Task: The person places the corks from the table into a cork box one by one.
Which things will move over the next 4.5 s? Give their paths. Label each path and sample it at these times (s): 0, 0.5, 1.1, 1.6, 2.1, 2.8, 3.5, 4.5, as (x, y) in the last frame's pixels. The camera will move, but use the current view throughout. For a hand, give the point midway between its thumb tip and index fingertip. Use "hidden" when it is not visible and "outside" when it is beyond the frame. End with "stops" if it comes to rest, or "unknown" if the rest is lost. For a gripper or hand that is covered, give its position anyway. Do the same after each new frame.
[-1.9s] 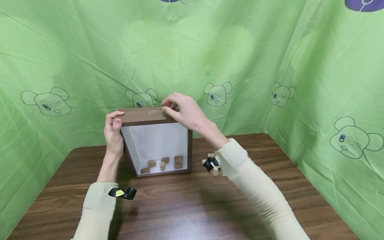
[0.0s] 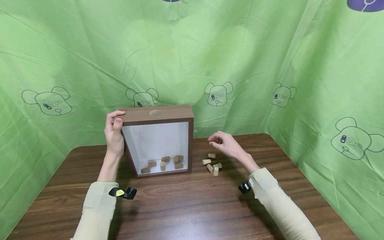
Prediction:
tan cork: (212, 155) (212, 155) (212, 155) (212, 149) (211, 142) (208, 131) (205, 115) (174, 105)
right hand: (209, 143) (211, 151) (212, 156) (212, 150) (212, 143) (209, 132) (207, 116) (175, 106)

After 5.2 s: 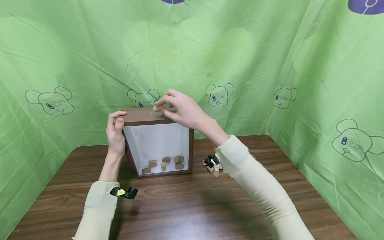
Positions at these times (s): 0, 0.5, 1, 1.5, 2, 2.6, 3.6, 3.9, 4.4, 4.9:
right hand: (158, 108) (155, 109) (157, 110) (176, 110) (193, 113) (206, 123) (214, 148) (216, 156) (218, 164) (219, 168)

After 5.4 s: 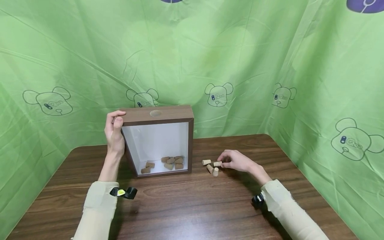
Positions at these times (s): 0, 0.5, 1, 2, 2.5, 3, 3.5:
tan cork: (218, 164) (217, 155) (217, 145) (205, 124) (195, 119) (180, 116) (165, 114)
right hand: (219, 165) (220, 156) (219, 147) (209, 125) (199, 120) (184, 116) (168, 113)

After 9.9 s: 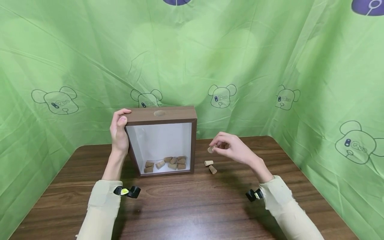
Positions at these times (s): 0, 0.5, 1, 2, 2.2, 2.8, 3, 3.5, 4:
tan cork: (211, 149) (207, 139) (200, 130) (171, 113) (166, 112) (158, 112) (156, 113) (157, 114) hidden
right hand: (211, 150) (208, 139) (202, 129) (171, 113) (167, 111) (155, 110) (154, 111) (156, 112) (164, 111)

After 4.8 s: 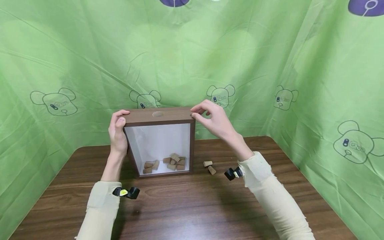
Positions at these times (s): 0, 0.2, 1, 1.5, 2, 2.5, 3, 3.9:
tan cork: (208, 163) (208, 163) (208, 163) (208, 163) (208, 163) (207, 164) (207, 163) (206, 153)

